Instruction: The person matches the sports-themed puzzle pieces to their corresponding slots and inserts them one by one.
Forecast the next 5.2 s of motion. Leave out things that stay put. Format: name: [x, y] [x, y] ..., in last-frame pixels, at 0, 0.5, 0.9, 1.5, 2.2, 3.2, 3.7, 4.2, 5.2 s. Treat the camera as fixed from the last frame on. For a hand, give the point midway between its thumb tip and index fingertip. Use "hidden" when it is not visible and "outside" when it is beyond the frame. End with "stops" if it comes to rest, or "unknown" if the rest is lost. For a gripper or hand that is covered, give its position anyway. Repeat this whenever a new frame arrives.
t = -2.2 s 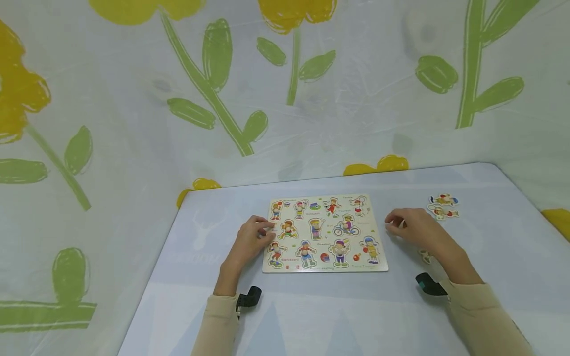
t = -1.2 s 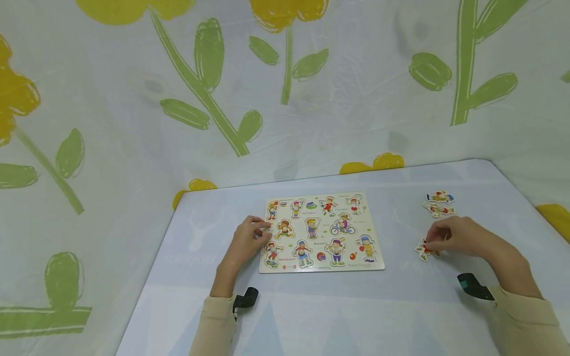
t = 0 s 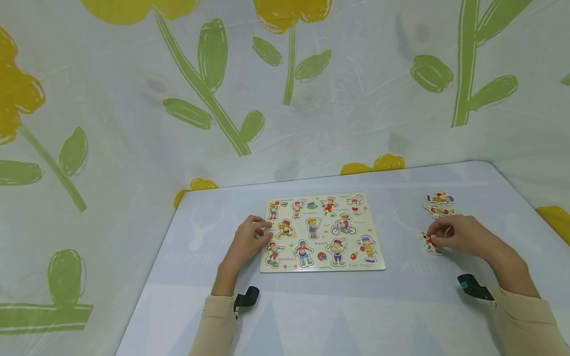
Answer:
soccer player puzzle piece: [431, 242] [430, 242] [426, 240] [418, 235] [400, 222] [339, 207] [331, 206] stops
right hand: [431, 240] [432, 240] [427, 238] [419, 233] [402, 220] [337, 203] [327, 204] stops

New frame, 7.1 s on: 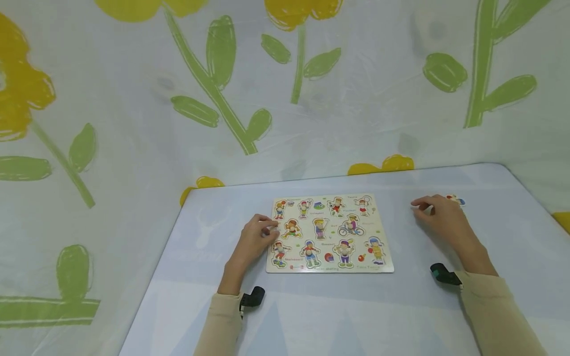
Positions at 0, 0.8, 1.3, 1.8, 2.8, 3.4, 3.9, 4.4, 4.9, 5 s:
rope-skipping child puzzle piece: [448, 214] [448, 214] [449, 213] [450, 212] [449, 212] [422, 210] [388, 208] [365, 207] stops
right hand: [415, 209] [446, 212] [448, 216] [449, 216] [446, 216] [420, 214] [386, 207] [364, 206] stops

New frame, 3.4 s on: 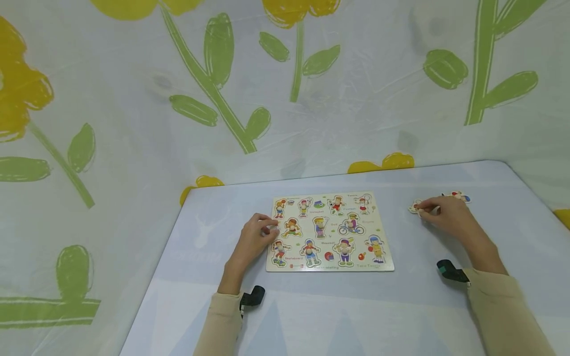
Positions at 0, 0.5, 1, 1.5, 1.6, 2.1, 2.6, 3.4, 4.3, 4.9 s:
rope-skipping child puzzle piece: [422, 209] [389, 206] [365, 205] stops
right hand: [420, 212] [386, 206] [364, 204] [360, 205] [360, 205] [362, 206] [391, 201] [450, 194] [460, 198] [459, 199]

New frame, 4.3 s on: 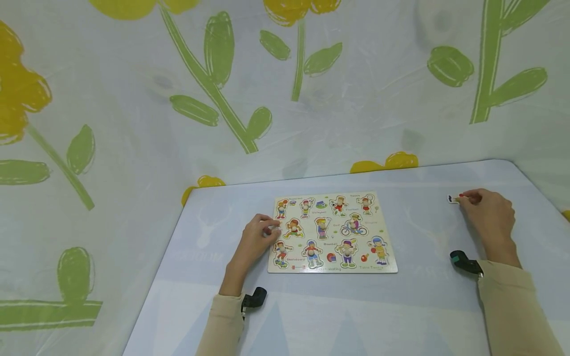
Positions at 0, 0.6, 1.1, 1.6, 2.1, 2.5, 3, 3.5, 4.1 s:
basketball player puzzle piece: [461, 199] [461, 199] [449, 200] [425, 205] [401, 216] [384, 232] [380, 249] stops
right hand: [466, 198] [465, 199] [452, 199] [424, 206] [400, 218] [385, 232] [378, 243] [377, 248] [377, 253]

